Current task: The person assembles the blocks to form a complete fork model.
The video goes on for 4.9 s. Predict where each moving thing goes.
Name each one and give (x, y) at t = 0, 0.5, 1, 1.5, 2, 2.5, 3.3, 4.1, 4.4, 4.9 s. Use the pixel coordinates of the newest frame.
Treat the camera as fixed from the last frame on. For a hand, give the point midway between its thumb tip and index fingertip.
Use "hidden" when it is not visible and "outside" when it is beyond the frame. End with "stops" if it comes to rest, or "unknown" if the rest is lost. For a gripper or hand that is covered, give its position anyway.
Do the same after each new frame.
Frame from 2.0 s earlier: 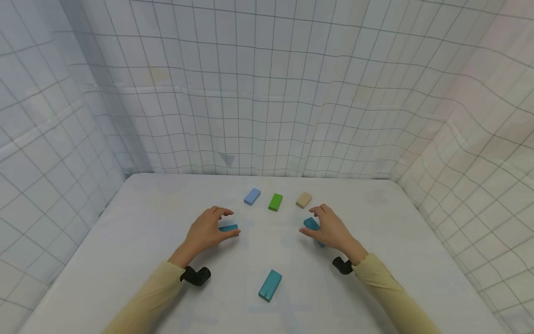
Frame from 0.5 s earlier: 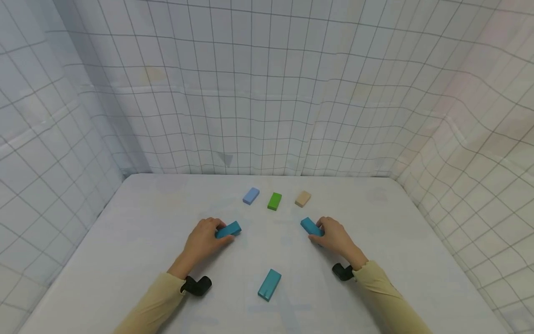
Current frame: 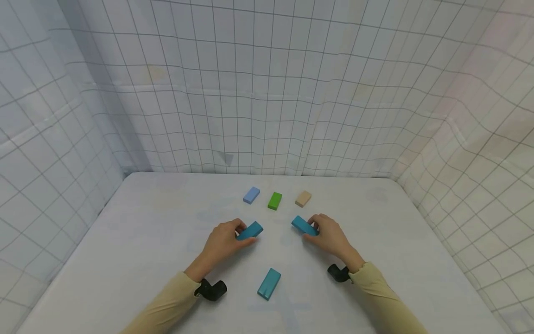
long teal block: (249, 232) (260, 234) (267, 238) (268, 241) (268, 240) (271, 239) stops
long teal block: (305, 227) (301, 226) (302, 227) (301, 226) (301, 225) (300, 220) (286, 212) (275, 215) stops
left hand: (242, 236) (256, 236) (260, 238) (260, 233) (255, 244) (261, 246) stops

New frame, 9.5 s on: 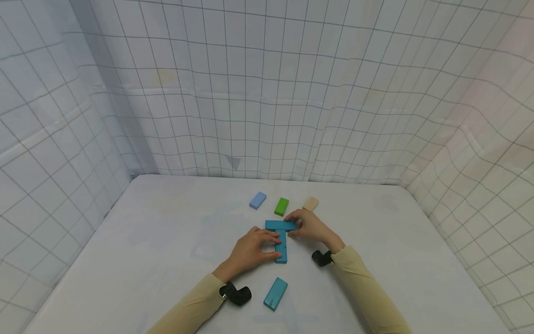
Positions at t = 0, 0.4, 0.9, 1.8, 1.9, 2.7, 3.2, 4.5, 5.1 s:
turquoise block: (275, 293) (275, 293) (275, 293) (279, 294) (281, 291) (291, 281) (294, 281) (292, 282) (287, 280)
right hand: (278, 227) (279, 228) (272, 256) (270, 293) (273, 293) (274, 281) (279, 281) stops

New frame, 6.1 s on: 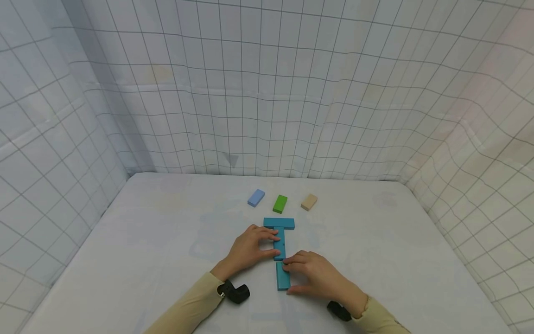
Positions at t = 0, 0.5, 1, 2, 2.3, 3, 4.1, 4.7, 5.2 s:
right hand: (276, 281) (275, 279) (274, 278) (274, 278) (274, 278) (276, 278) (276, 278) (276, 278) (277, 269)

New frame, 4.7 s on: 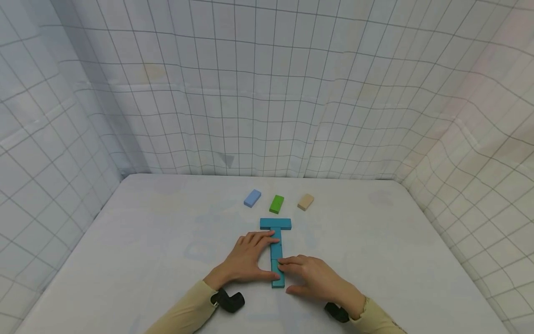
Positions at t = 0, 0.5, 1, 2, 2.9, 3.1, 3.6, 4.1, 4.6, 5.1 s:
small beige block: (305, 201) (305, 201) (305, 201) (305, 201) (305, 201) (303, 202) (295, 205) (291, 208) stops
right hand: (273, 279) (274, 270) (287, 225) (297, 207) (298, 206) (297, 206) (290, 207) (285, 210) stops

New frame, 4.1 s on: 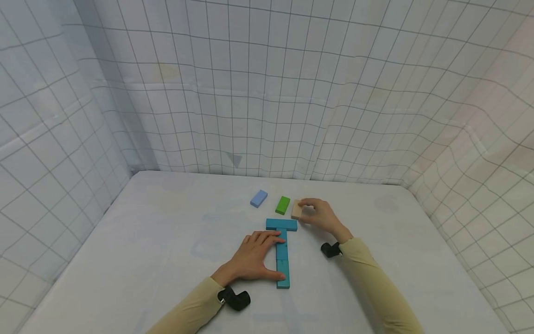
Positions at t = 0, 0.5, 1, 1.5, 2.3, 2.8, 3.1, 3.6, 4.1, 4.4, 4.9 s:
right hand: (291, 212) (290, 214) (290, 215) (289, 215) (289, 215) (289, 215) (289, 213) (285, 205) (277, 203) (275, 203) (274, 206)

